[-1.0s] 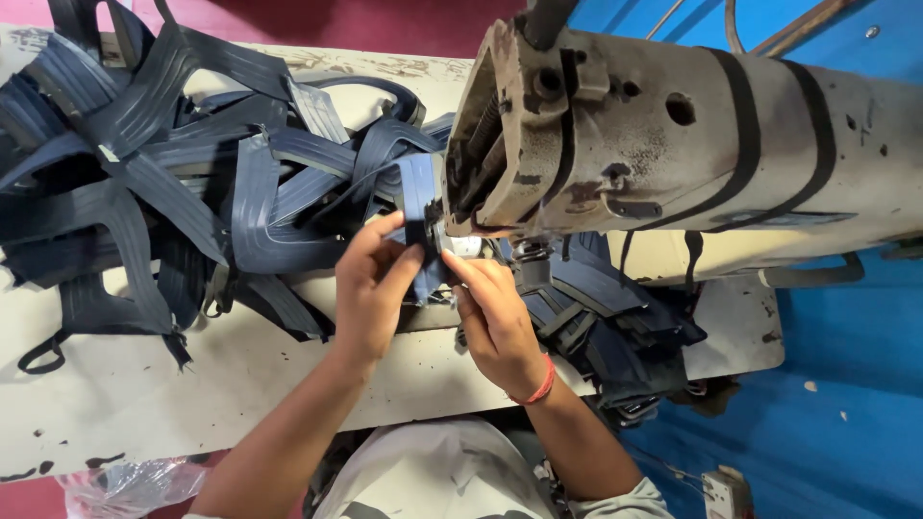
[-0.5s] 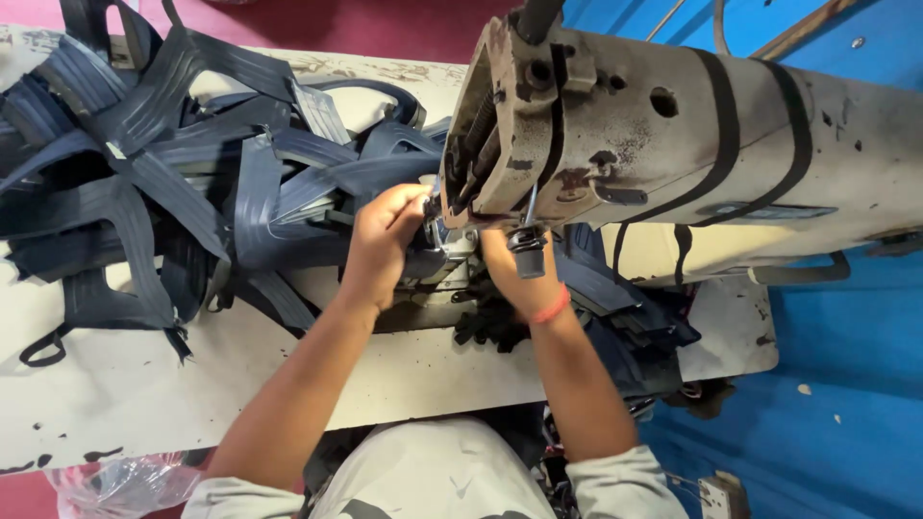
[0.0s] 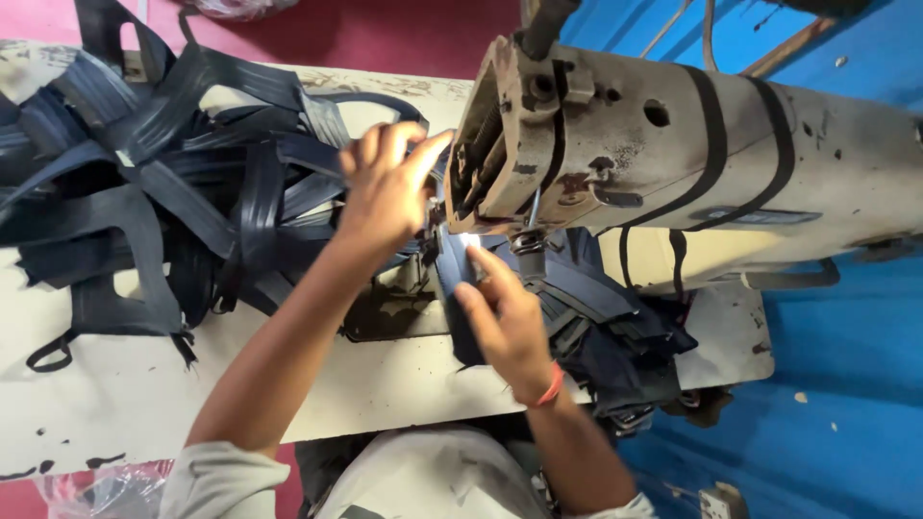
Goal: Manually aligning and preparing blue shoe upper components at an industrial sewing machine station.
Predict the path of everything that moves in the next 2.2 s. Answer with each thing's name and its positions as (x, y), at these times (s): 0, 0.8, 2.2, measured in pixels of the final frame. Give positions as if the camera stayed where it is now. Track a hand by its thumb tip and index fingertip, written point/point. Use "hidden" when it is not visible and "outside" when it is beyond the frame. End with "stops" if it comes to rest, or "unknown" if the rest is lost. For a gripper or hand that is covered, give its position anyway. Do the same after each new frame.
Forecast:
blue V-shaped shoe upper strap with black tab: (456, 277) (448, 289) (441, 238)
left hand: (418, 184)/(441, 139) (435, 298)/(430, 269) (433, 270)/(426, 256)
right hand: (463, 290)/(475, 246) (453, 321)/(470, 257) (495, 264)/(505, 261)

